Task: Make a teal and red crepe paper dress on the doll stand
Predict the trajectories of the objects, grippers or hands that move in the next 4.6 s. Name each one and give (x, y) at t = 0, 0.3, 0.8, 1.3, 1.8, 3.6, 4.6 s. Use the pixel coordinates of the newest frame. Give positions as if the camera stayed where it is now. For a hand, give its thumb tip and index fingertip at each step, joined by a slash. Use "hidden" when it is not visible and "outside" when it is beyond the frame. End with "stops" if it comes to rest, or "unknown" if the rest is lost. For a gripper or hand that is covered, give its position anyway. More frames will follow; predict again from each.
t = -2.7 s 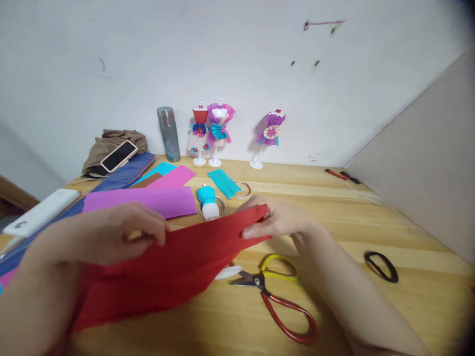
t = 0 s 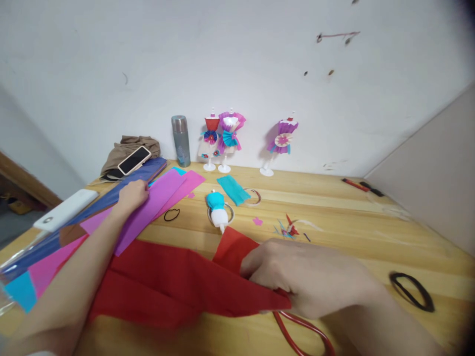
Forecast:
large red crepe paper sheet: (178, 284) (178, 283) (176, 283) (177, 282) (174, 285) (168, 285) (169, 287)
purple crepe paper sheet: (148, 208) (148, 209) (135, 212) (150, 207) (149, 212) hidden (120, 207)
left hand: (147, 191)/(147, 193) (152, 195)/(150, 192) (172, 202)/(172, 200) (147, 194)/(143, 195) (155, 201)/(153, 200) unknown
right hand: (276, 304)/(283, 293) (276, 304)/(282, 293) (273, 305)/(280, 293) (272, 301)/(278, 292) (266, 304)/(275, 294) (262, 304)/(274, 294) (253, 306)/(281, 301)

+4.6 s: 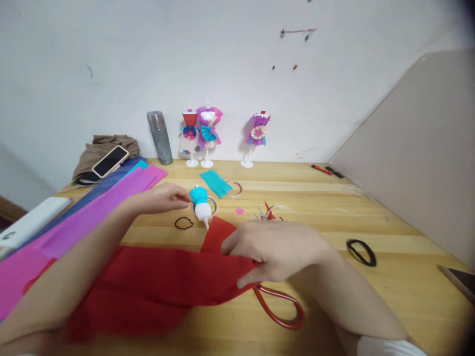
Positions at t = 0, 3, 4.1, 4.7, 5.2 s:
large red crepe paper sheet: (152, 284) (138, 294) (156, 231) (157, 213) (153, 219)
small teal crepe paper piece: (216, 183) (159, 185) (155, 193) stops
left hand: (192, 207)/(194, 209) (153, 198)/(153, 199) (156, 218)/(165, 217) (149, 196)/(158, 198) (145, 193)/(153, 196)
right hand: (233, 287)/(258, 278) (229, 293)/(242, 286) (239, 188)/(227, 194) (226, 188)/(223, 186) (224, 192)/(223, 191)

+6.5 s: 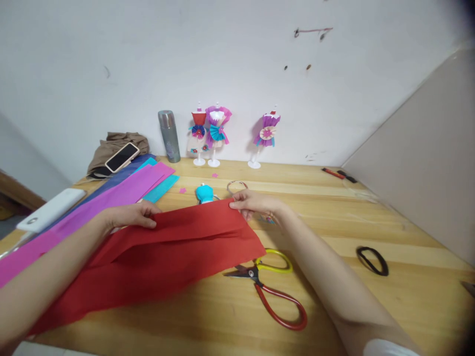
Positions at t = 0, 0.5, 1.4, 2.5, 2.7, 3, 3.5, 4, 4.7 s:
large red crepe paper sheet: (156, 255) (158, 256) (159, 254) (147, 252) (150, 257) (151, 266) (147, 249) (148, 266) (155, 264)
right hand: (223, 207)/(232, 209) (226, 210)/(229, 211) (231, 197)/(233, 199) (225, 206)/(230, 208) (222, 206)/(229, 208) (224, 203)/(230, 203) (232, 218)/(216, 198) (223, 211)/(226, 213) (223, 197)/(223, 198)

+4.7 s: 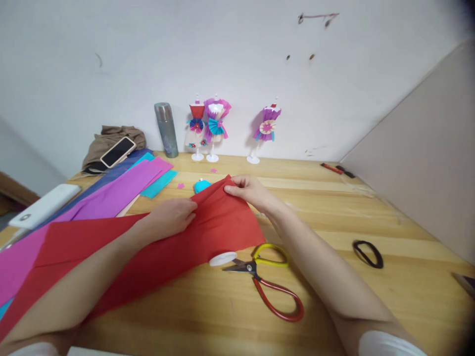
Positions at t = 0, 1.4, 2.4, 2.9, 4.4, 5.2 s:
large red crepe paper sheet: (152, 260) (152, 235) (154, 247) (158, 233) (150, 222) (150, 241)
left hand: (192, 212)/(189, 222) (187, 163)/(182, 170) (203, 198)/(205, 176) (182, 168)/(180, 180) (171, 141)/(168, 154) (182, 158)/(180, 168)
right hand: (221, 193)/(221, 193) (228, 184)/(234, 145) (223, 181)/(222, 179) (222, 187)/(219, 159) (233, 209)/(236, 210) (238, 210)/(226, 218)

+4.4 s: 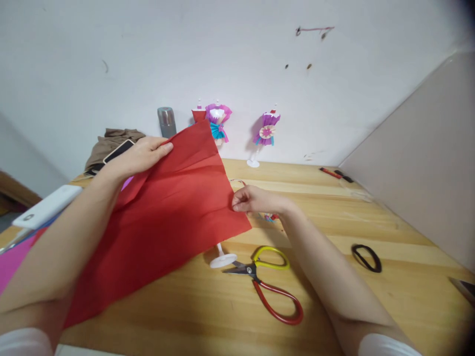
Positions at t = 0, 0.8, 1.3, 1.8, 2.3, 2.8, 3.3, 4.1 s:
large red crepe paper sheet: (152, 222) (152, 242) (151, 260) (143, 252) (133, 248) (135, 245) (133, 228) (131, 231)
left hand: (175, 145)/(171, 157) (185, 160)/(182, 170) (182, 182)/(180, 178) (192, 188)/(188, 193) (160, 229)/(159, 224) (164, 218)/(161, 223) (207, 262)/(214, 223) (203, 260)/(206, 225)
right hand: (234, 211)/(237, 212) (239, 213)/(227, 220) (242, 224)/(231, 230) (224, 218)/(234, 221) (226, 204)/(231, 206) (231, 218)/(233, 218) (232, 211)/(240, 208) (224, 205)/(228, 204)

